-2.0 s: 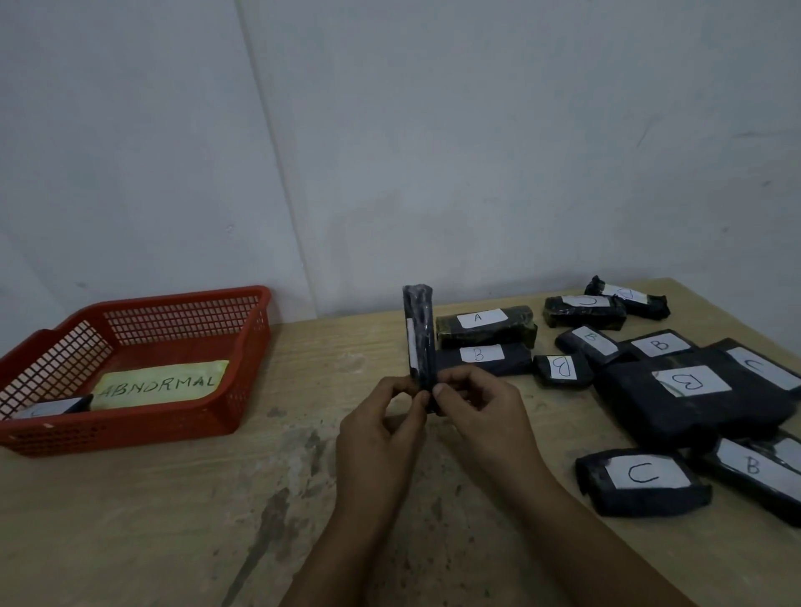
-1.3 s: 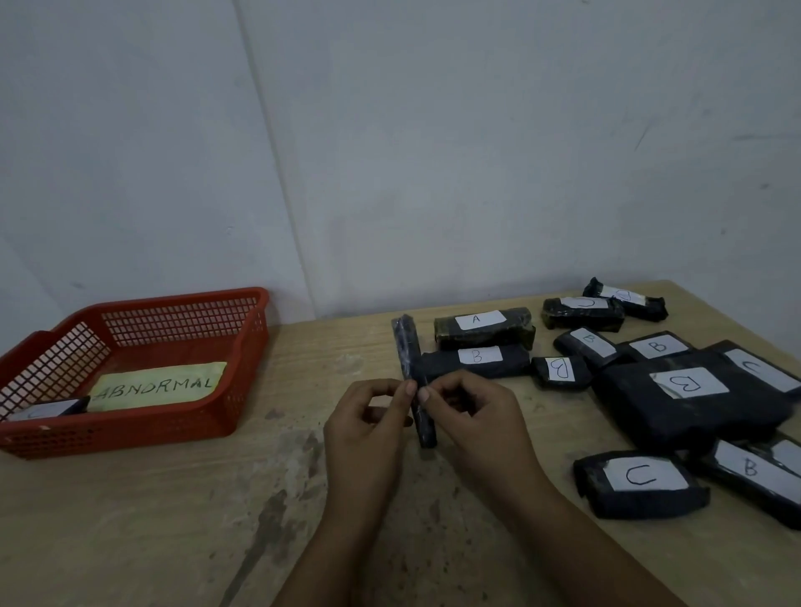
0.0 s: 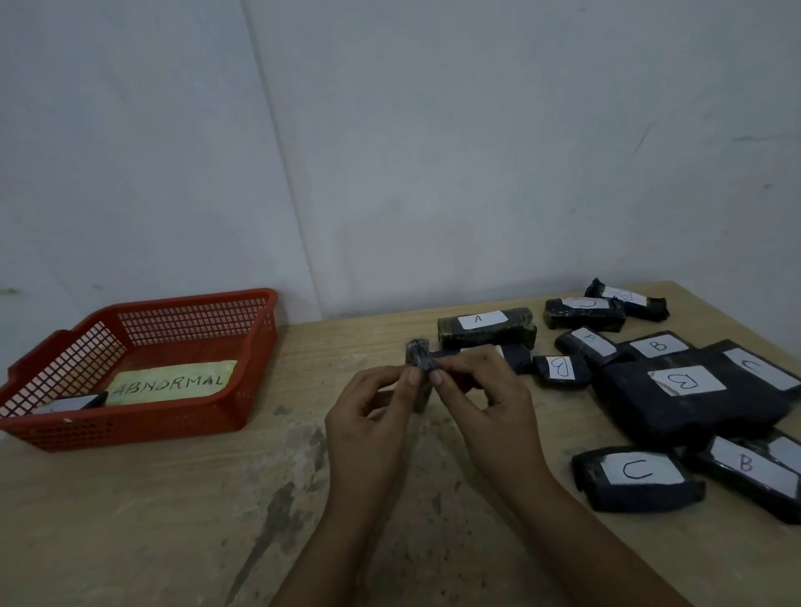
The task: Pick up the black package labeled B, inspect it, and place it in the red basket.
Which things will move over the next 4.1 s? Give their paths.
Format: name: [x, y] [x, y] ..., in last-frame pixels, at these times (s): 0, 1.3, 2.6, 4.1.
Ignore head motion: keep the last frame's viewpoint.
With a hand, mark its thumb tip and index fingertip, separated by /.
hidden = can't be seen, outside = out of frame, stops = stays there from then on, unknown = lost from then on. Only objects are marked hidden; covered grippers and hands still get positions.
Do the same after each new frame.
glossy black package labeled B: [419, 372] [427, 341] [429, 380] [429, 400]
left hand: [409, 375]/[415, 369] [412, 390]/[416, 387] [417, 395]/[416, 395] [418, 388]/[421, 377]
right hand: [439, 375]/[431, 361] [434, 387]/[434, 396] [438, 388]/[441, 386] [449, 380]/[443, 370]

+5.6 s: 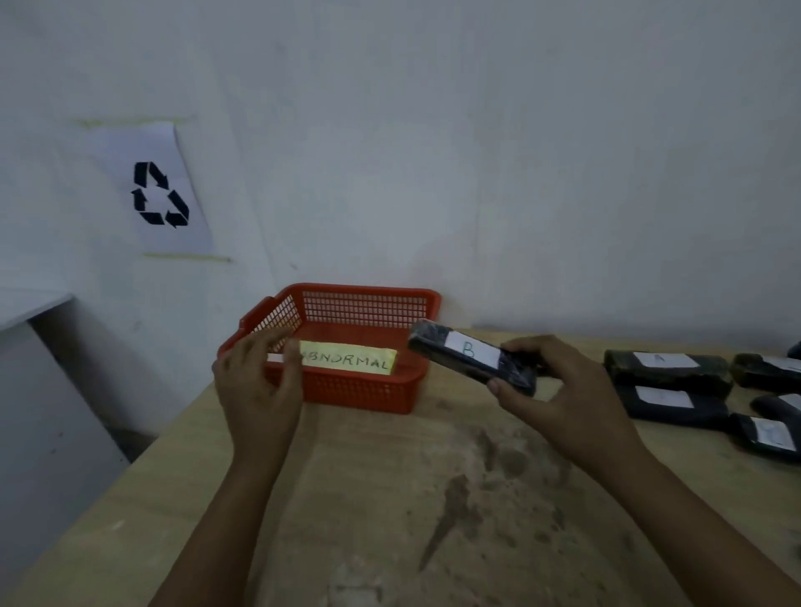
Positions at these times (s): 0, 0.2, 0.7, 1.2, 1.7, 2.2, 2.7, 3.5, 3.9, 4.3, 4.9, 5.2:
glossy black package labeled B: [472, 355] [384, 338] [348, 368] [337, 379] stops
matte black package labeled B: [667, 404] [667, 404] [667, 404] [667, 404] [667, 404] [667, 404] [667, 404] [667, 404] [634, 402] [569, 389] [551, 355] [561, 355]
left hand: [294, 344]/[287, 333] [282, 360]/[261, 337] [287, 361]/[273, 350] [286, 360]/[271, 350] [286, 360]/[270, 349] [292, 357]/[283, 339] [492, 352]/[471, 306] [714, 449]/[670, 404] [654, 420]/[627, 393] [561, 395]/[545, 358] [561, 383]/[550, 350] [571, 389]/[561, 351]
right hand: [494, 386]/[502, 352] [400, 366]/[409, 334] [361, 372]/[355, 357] [350, 372]/[344, 367] [347, 371]/[340, 368] [370, 342]/[368, 320] [529, 345]/[531, 311] outside [730, 438]/[721, 406] [647, 432]/[652, 407] [594, 409]/[596, 394] [597, 403]/[597, 391]

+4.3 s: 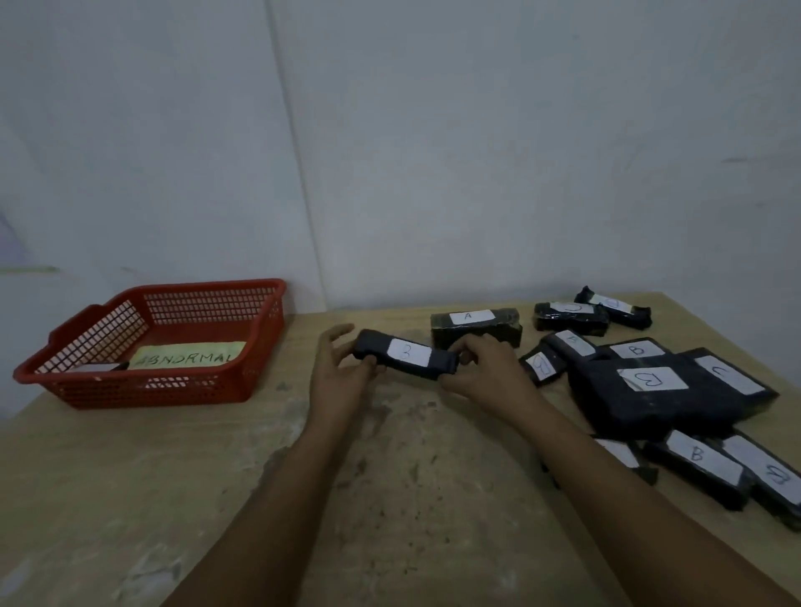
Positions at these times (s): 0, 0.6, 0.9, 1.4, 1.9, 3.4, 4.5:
matte black package labeled B: [405, 354] [390, 326] [398, 325] [400, 325] [407, 332] [415, 368] [410, 401]
left hand: [373, 359]/[355, 329] [371, 349]/[364, 321] [379, 352]/[372, 321] [390, 362]/[378, 333] [385, 359]/[386, 347] [391, 356]/[392, 344] [383, 348]/[388, 342]
right hand: [441, 380]/[448, 358] [398, 367]/[399, 354] [401, 361]/[403, 351] [404, 358]/[407, 349] [408, 357]/[408, 344] [413, 352]/[414, 340] [407, 352]/[407, 347]

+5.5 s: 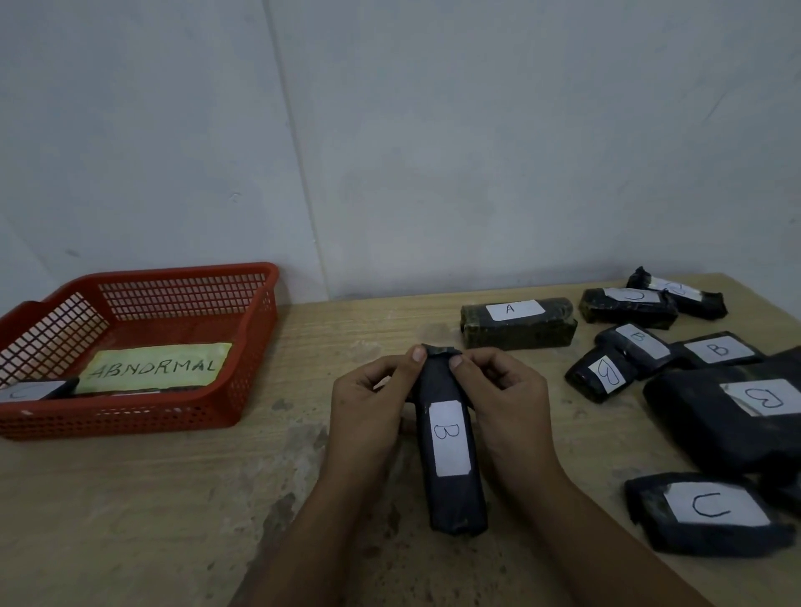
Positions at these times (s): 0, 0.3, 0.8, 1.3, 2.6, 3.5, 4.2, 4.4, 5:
matte black package labeled B: [448, 437] [438, 429] [430, 336] [426, 320] [421, 347] [454, 386] [458, 343] [453, 350] [461, 323]
left hand: [418, 351]/[432, 361] [410, 347]/[425, 348] [414, 358]/[416, 327] [418, 364]/[407, 339] [408, 366]/[404, 346] [431, 366]/[425, 340] [427, 362]/[422, 332] [424, 367]/[425, 351] [416, 361]/[433, 371]
right hand: [459, 361]/[451, 365] [457, 356]/[449, 358] [474, 346]/[463, 339] [441, 375]/[452, 349] [436, 371]/[441, 366] [462, 358]/[466, 348] [464, 346]/[469, 316] [459, 357]/[461, 319] [443, 368]/[477, 325]

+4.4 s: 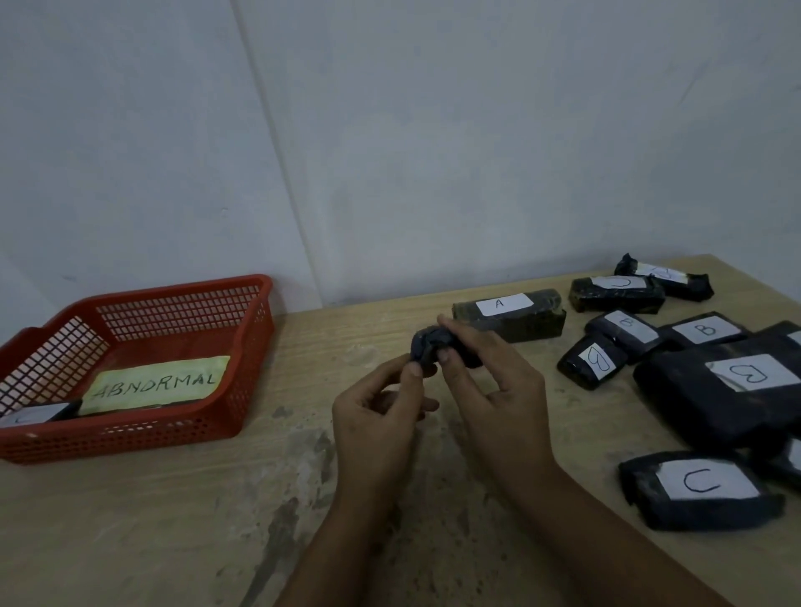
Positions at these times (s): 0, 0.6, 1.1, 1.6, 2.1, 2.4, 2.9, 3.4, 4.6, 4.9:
matte black package labeled B: [442, 347] [449, 320] [441, 320] [451, 336] [423, 363] [432, 380] [434, 391] [419, 345] [404, 338] [412, 342]
left hand: [414, 365]/[416, 350] [408, 360]/[425, 368] [431, 372]/[430, 363] [438, 388]/[434, 358] [416, 372]/[418, 359] [420, 370]/[406, 339] [425, 372]/[421, 351] [392, 354]/[405, 336] [418, 371]/[419, 374] [419, 364]/[408, 351]
right hand: [448, 353]/[448, 316] [434, 365]/[464, 321] [438, 367]/[438, 369] [454, 350]/[450, 357] [438, 365]/[438, 368] [436, 365]/[437, 372] [436, 364]/[437, 367] [438, 369]/[428, 353] [438, 359]/[432, 358] [434, 368]/[430, 372]

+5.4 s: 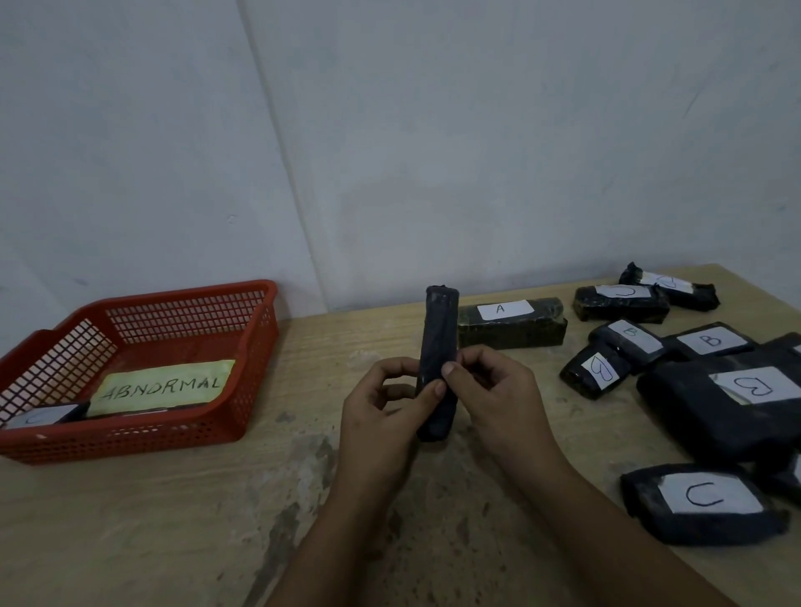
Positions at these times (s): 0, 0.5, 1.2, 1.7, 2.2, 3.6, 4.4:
matte black package labeled B: [437, 362] [433, 379] [432, 394] [420, 387] [411, 381] [155, 386] [150, 397]
left hand: [437, 382]/[421, 366] [427, 384]/[425, 361] [421, 370]/[416, 355] [395, 370]/[386, 350] [418, 395]/[404, 346] [56, 417]/[77, 419] [61, 418]/[79, 421]
right hand: [450, 366]/[445, 371] [447, 363]/[444, 365] [458, 351]/[464, 340] [433, 379]/[427, 343] [426, 385]/[454, 323] [193, 390]/[185, 364] [153, 399]/[148, 375]

